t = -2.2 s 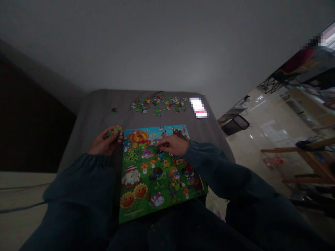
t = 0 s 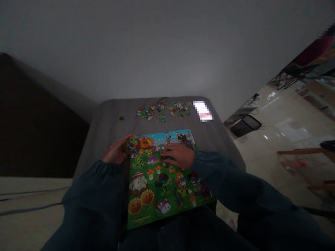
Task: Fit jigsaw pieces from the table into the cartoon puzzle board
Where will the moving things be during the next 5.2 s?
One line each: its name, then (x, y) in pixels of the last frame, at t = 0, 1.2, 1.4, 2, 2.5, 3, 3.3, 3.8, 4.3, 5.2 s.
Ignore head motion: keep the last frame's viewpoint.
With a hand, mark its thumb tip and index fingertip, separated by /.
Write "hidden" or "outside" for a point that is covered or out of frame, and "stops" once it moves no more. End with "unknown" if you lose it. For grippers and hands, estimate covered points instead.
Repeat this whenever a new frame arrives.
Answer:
bunch of jigsaw pieces: (130, 143) (143, 149) (135, 148) (133, 147) (134, 146) (152, 156) (163, 163) (147, 153) stops
colourful jigsaw piece: hidden hidden hidden hidden hidden hidden (169, 164) (182, 151) (187, 167) (192, 156)
left hand: (128, 140)/(132, 136) (153, 151)/(153, 144) (142, 145)/(139, 139) (140, 145)/(138, 139) (140, 146)/(139, 139) (157, 160)/(158, 150) (169, 167)/(167, 159) (151, 155)/(150, 147) (151, 156)/(147, 153) (151, 154)/(148, 152)
right hand: (164, 163)/(161, 156) (175, 169)/(173, 168) (175, 173)/(174, 172) (173, 175)/(173, 171) (172, 180)/(172, 173) (178, 169)/(174, 161) (172, 169)/(167, 160) (189, 152)/(182, 150) (191, 174)/(186, 171) (193, 157)/(191, 157)

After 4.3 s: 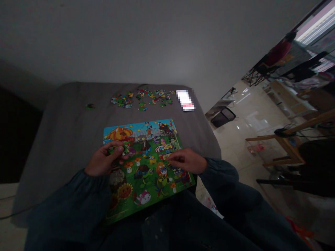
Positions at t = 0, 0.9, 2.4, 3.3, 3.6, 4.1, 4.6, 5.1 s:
bunch of jigsaw pieces: (121, 149) (123, 148) (125, 146) (124, 146) (125, 146) (125, 145) (130, 143) (154, 159)
colourful jigsaw piece: (167, 158) (172, 146) (169, 144) (158, 146) (158, 145) hidden hidden hidden
left hand: (126, 148)/(123, 146) (126, 146)/(124, 144) (126, 144)/(123, 143) (126, 145)/(124, 144) (125, 145)/(123, 144) (123, 145)/(124, 140) (126, 145)/(128, 138) (154, 161)/(158, 152)
right hand: (170, 164)/(166, 161) (174, 147)/(172, 148) (172, 144)/(169, 145) (168, 152)/(154, 146) (167, 152)/(155, 145) (177, 168)/(171, 157) (176, 166)/(170, 157) (165, 162)/(159, 149)

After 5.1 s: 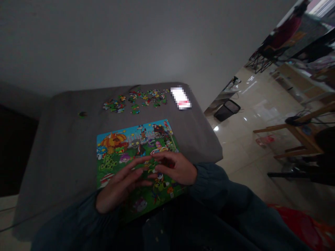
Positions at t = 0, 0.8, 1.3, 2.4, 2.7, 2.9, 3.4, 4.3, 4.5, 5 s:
bunch of jigsaw pieces: (144, 167) (119, 168) (119, 167) (120, 168) (132, 180) hidden hidden hidden hidden hidden
dark jigsaw piece: (153, 163) (141, 167) (166, 173) (168, 175) hidden hidden hidden hidden hidden hidden
green jigsaw piece: hidden hidden hidden hidden hidden (147, 193) (143, 193) (152, 185) (150, 187) (146, 189)
left hand: (143, 170)/(149, 158) (121, 165)/(124, 156) (120, 165)/(124, 156) (122, 169)/(126, 156) (135, 183)/(133, 176) (146, 196)/(146, 195) (132, 198)/(140, 186) (123, 199)/(129, 186) (141, 200)/(144, 183) (138, 192)/(140, 187)
right hand: (156, 169)/(151, 155) (146, 178)/(142, 170) (171, 179)/(166, 176) (167, 182)/(170, 181) (168, 189)/(164, 185) (154, 207)/(147, 191) (150, 200)/(142, 190) (156, 185)/(152, 180) (153, 187)/(151, 186) (151, 199)/(148, 189)

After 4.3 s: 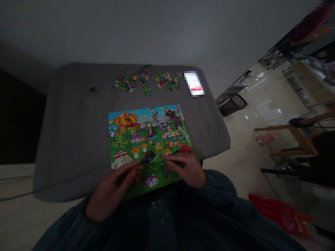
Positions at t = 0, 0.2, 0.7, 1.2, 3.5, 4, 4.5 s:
left hand: (139, 173)/(141, 163) (155, 176)/(156, 161) (152, 168)/(152, 165) (155, 167)/(158, 169) unknown
right hand: (168, 164)/(164, 160) (166, 165)/(163, 165) (163, 176)/(160, 167) (167, 173)/(161, 166) unknown

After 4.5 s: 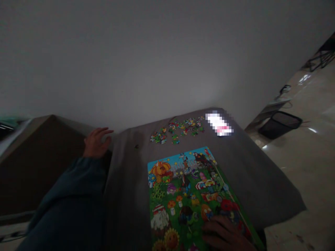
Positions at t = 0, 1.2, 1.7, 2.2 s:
small handful of jigsaw pieces: (154, 138) (157, 137) (153, 145) (149, 155)
left hand: (111, 135)/(112, 131) (157, 140)/(156, 136) unknown
right hand: (210, 248)/(202, 239) outside (277, 248)/(261, 236) (237, 169)/(229, 163)

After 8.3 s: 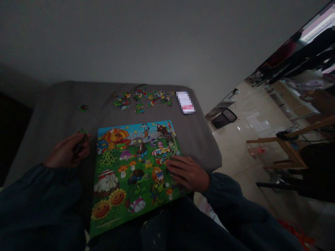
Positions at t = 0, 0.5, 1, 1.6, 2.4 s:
small handful of jigsaw pieces: (81, 139) (85, 142) (89, 145) (156, 185) (115, 164)
right hand: (175, 178)/(167, 169) (174, 178)/(169, 167) (171, 187)/(166, 175) (167, 182)/(162, 162) (158, 178)/(154, 175)

